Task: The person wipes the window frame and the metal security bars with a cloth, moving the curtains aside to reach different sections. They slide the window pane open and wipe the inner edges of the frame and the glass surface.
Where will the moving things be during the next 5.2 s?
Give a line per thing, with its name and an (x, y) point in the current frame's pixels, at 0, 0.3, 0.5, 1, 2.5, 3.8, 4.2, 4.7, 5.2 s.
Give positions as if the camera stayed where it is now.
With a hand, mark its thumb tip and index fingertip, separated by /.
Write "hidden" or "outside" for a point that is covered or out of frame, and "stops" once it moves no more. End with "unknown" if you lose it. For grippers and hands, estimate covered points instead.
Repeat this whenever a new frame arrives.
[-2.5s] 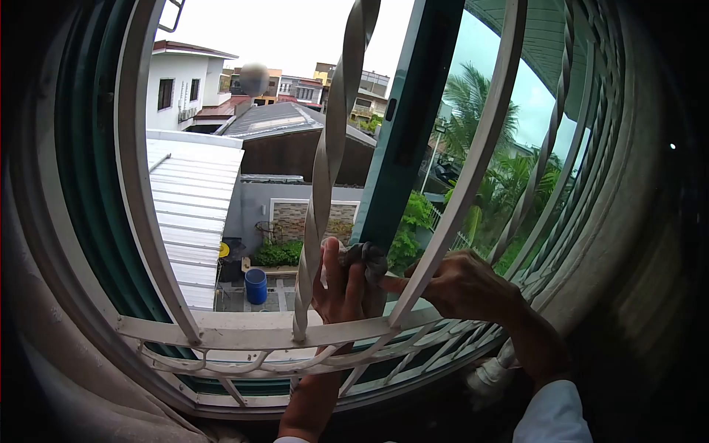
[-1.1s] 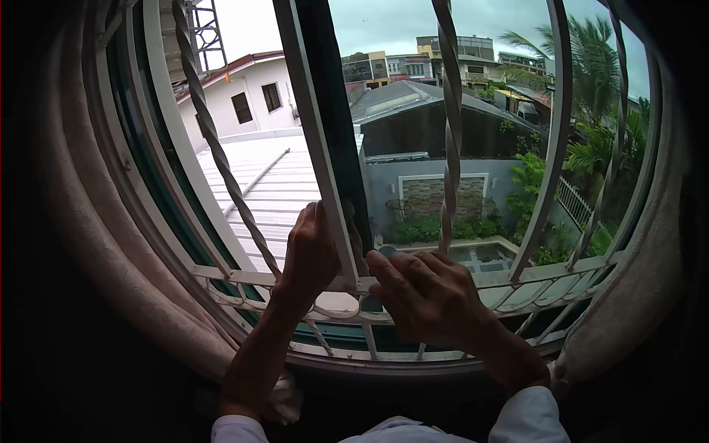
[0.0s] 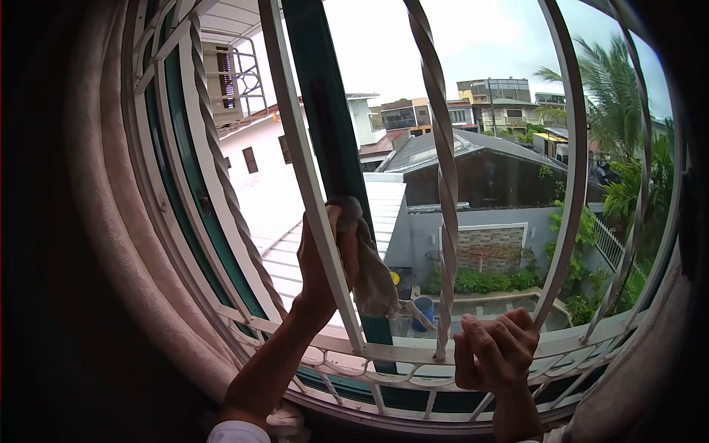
gray cleaning cloth: (367, 264) (350, 170) (337, 125) (322, 51) (345, 275) (367, 435) (352, 426) (371, 364) (380, 403)
left hand: (348, 221)/(337, 203) (313, 101)/(304, 91) (308, 46)/(300, 27) outside (330, 304)/(345, 293) (340, 439)/(348, 429) (342, 433)/(343, 424) (378, 382)/(381, 371) (392, 389)/(389, 383)
right hand: (461, 332)/(467, 314) (468, 335)/(468, 323) (471, 339)/(471, 325) (468, 344)/(472, 327) (464, 349)/(469, 334) (378, 440)/(383, 429) (370, 424)/(384, 424) (385, 424)/(394, 422) (424, 425)/(431, 423)

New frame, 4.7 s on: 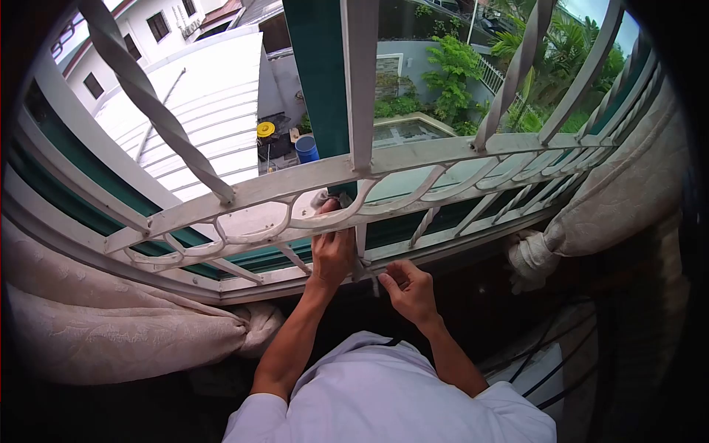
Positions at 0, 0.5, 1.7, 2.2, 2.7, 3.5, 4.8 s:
gray cleaning cloth: (328, 204) (355, 251) (331, 129) (326, 121) (316, 134) (356, 97) hidden
left hand: (347, 225)/(347, 207) (359, 228)/(351, 222) (346, 117)/(301, 115) (329, 105)/(297, 111) (338, 173)/(309, 138) (345, 91)/(331, 46) unknown
right hand: (381, 274)/(388, 267) (418, 257)/(422, 253) (422, 108)/(357, 73) (375, 155)/(335, 126) (358, 115)/(335, 107) (360, 113)/(347, 85) (523, 84)/(524, 78)

